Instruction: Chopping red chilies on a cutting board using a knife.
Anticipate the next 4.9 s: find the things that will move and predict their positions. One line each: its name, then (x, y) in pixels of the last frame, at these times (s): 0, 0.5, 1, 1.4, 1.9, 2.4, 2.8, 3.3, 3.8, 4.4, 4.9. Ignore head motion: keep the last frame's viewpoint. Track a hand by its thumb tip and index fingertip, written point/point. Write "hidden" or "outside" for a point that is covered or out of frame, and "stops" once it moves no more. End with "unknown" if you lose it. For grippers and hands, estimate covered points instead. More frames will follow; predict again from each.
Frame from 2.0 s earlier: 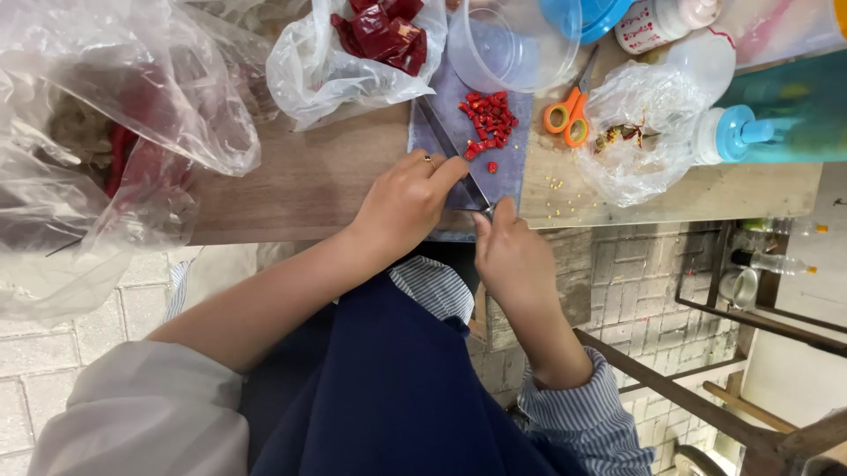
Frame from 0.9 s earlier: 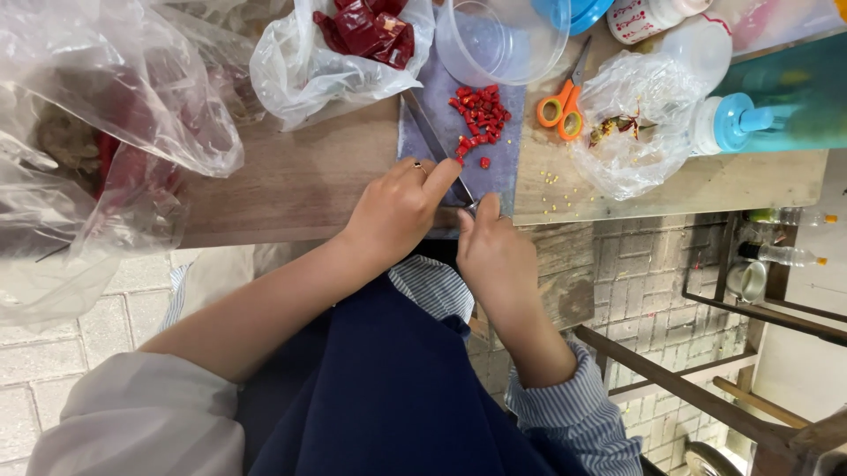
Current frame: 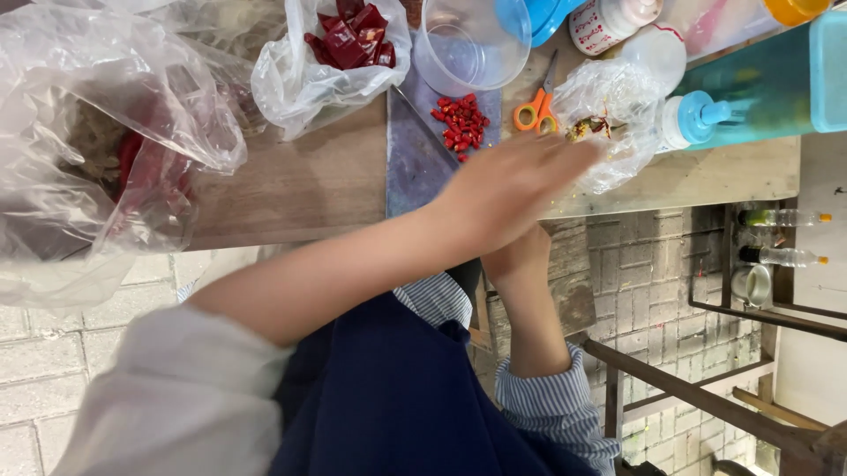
kitchen knife: (437, 140) (460, 148) (485, 162) (489, 165) (491, 163) (499, 158) (480, 182) (452, 187) (455, 181) (450, 180) (448, 179)
long red chili: hidden hidden hidden (163, 186) (125, 139) (309, 151) (409, 158) (409, 156) (409, 158) (416, 161) (417, 167)
left hand: (543, 156)/(599, 148) (574, 256)/(582, 243) (183, 236)/(200, 213) (159, 209)/(140, 209) (119, 167)/(82, 158) unknown
right hand: (488, 214)/(497, 222) (503, 222)/(498, 235) (497, 213)/(504, 225) (502, 219)/(507, 225) (506, 220)/(511, 227) (513, 217)/(518, 222) (496, 239)/(498, 242) (468, 238)/(475, 242) (470, 233)/(485, 240) (461, 233)/(480, 239) (456, 233)/(476, 240)

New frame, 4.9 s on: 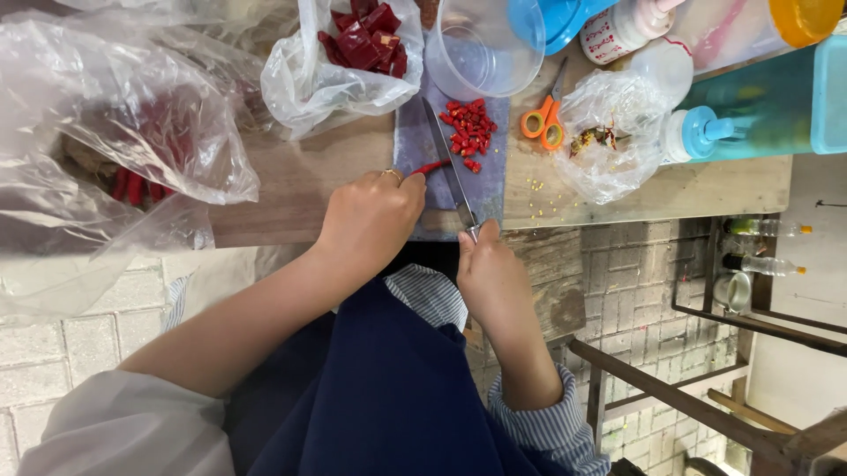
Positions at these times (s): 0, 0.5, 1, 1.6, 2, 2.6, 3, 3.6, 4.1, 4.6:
left hand: (403, 187)/(399, 211) (410, 184)/(406, 202) (416, 182)/(408, 199) (423, 186)/(417, 187) (421, 179)/(414, 192) (415, 190)/(418, 189) (422, 180)/(427, 176) (409, 178)/(410, 188) (416, 175)/(412, 188) (414, 183)/(418, 181)
right hand: (459, 237)/(479, 244) (460, 235)/(481, 238) (466, 229)/(486, 239) (464, 230)/(482, 238) (458, 231)/(478, 233) (467, 219)/(487, 221) (456, 223)/(476, 227) (464, 218)/(482, 222) (459, 219)/(476, 229) (451, 225)/(476, 217)

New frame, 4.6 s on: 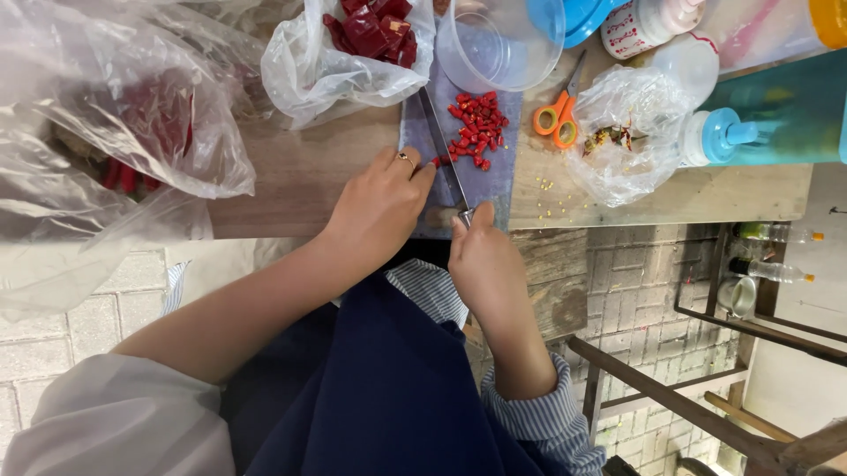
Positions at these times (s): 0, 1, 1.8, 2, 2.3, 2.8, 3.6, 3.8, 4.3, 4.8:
left hand: (420, 179)/(424, 176) (425, 174)/(425, 177) (417, 175)/(432, 169) (418, 166)/(436, 162) (424, 161)/(440, 157) (421, 168)/(438, 157) (426, 160)/(433, 168) (428, 161)/(434, 170) (421, 165)/(427, 172) (426, 157)/(429, 168)
right hand: (456, 224)/(482, 216) (457, 221)/(481, 217) (461, 213)/(486, 212) (469, 206)/(492, 210) (462, 214)/(483, 218) (455, 218)/(478, 216) (457, 211)/(476, 217) (454, 213)/(476, 212) (459, 207)/(483, 206) (451, 209)/(475, 211)

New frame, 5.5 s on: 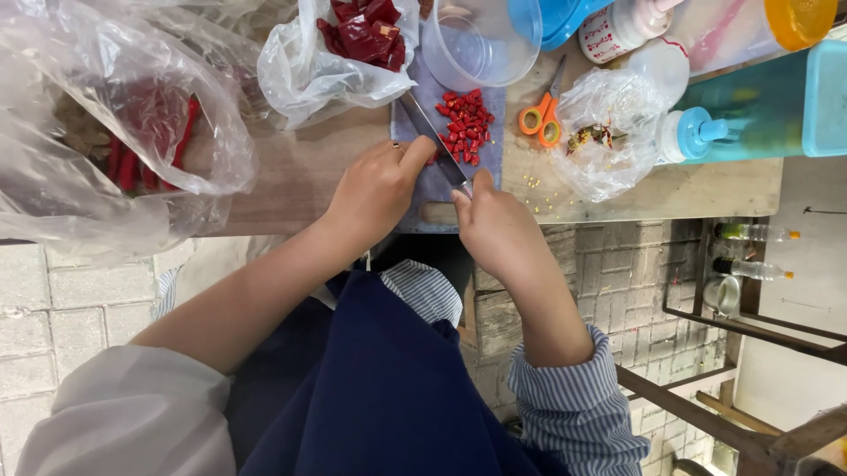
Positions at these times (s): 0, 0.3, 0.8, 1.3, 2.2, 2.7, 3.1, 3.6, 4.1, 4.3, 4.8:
kitchen knife: (442, 153) (434, 159) (434, 160) (430, 159) (431, 155) (423, 160) (426, 156) (445, 138) (453, 144) (456, 147) (467, 155)
left hand: (409, 157)/(416, 168) (411, 157)/(417, 168) (412, 159)/(413, 175) (412, 156)/(412, 172) (407, 150)/(402, 168) (403, 150)/(401, 170) (402, 149)/(402, 167) (424, 166)/(430, 182) (636, 135)/(701, 102) (626, 212)/(638, 214) (80, 197)/(131, 170)
right hand: (450, 195)/(476, 196) (439, 202)/(464, 204) (444, 202)/(468, 205) (439, 204)/(461, 211) (440, 198)/(465, 203) (430, 206)/(453, 205) (434, 202)/(455, 209) (459, 186)/(483, 181) (483, 233)/(493, 243) (485, 234)/(495, 236) (473, 220)/(486, 220)

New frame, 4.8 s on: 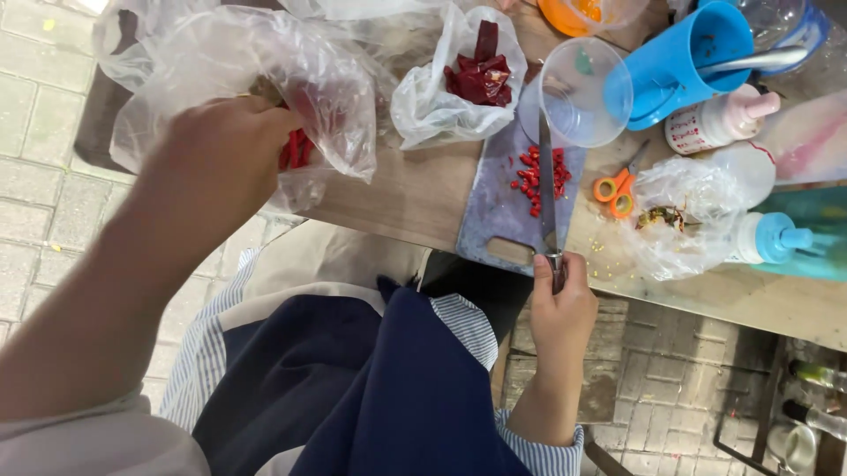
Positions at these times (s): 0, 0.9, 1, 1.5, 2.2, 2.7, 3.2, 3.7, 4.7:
kitchen knife: (548, 201) (542, 208) (543, 207) (541, 207) (541, 221) (546, 213) (518, 238) (518, 237) (514, 220)
long red chili: hidden hidden hidden (255, 116) (518, 196) (500, 200) stops
left hand: (248, 153)/(285, 143) (284, 87)/(256, 102) (286, 76)/(254, 77) (249, 119)/(295, 86) (450, 204)/(487, 202) (464, 207)/(465, 221) (456, 208)/(465, 212) (456, 205)/(462, 213) (462, 209)/(463, 225)
right hand: (541, 261)/(552, 265) (536, 268)/(548, 274) (537, 267)/(547, 274) (536, 268)/(546, 276) (544, 271)/(551, 282) (555, 265)/(559, 275) (530, 294)/(532, 297) (532, 288)/(538, 291) (521, 267)/(530, 274)

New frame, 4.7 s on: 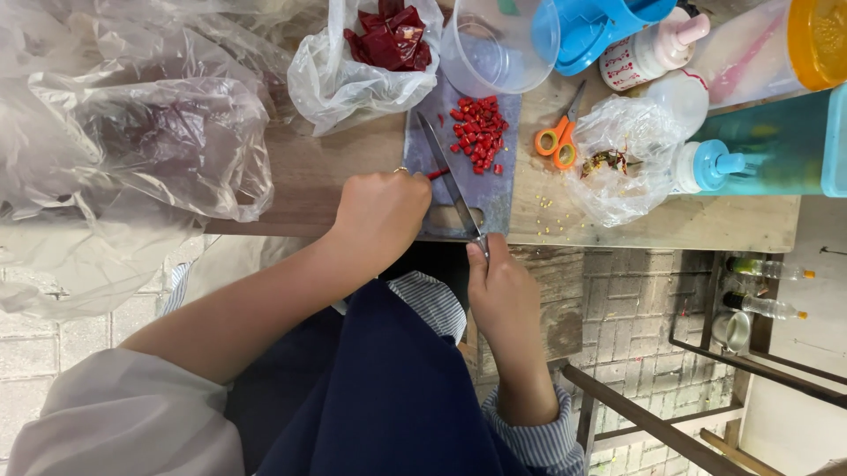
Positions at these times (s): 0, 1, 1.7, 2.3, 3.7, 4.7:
kitchen knife: (457, 194) (448, 176) (471, 184) (466, 184) stops
long red chili: (434, 175) (435, 169) (445, 152) (445, 155) (452, 157) (432, 148)
left hand: (401, 192)/(404, 209) (415, 181)/(406, 200) (414, 168)/(416, 186) (412, 171)/(416, 186) (420, 171)/(421, 186) (408, 177)/(422, 155)
right hand: (470, 245)/(481, 247) (458, 222)/(471, 228) (490, 235)/(497, 245) (480, 236)/(494, 256) (469, 231)/(485, 244) (469, 235)/(483, 246)

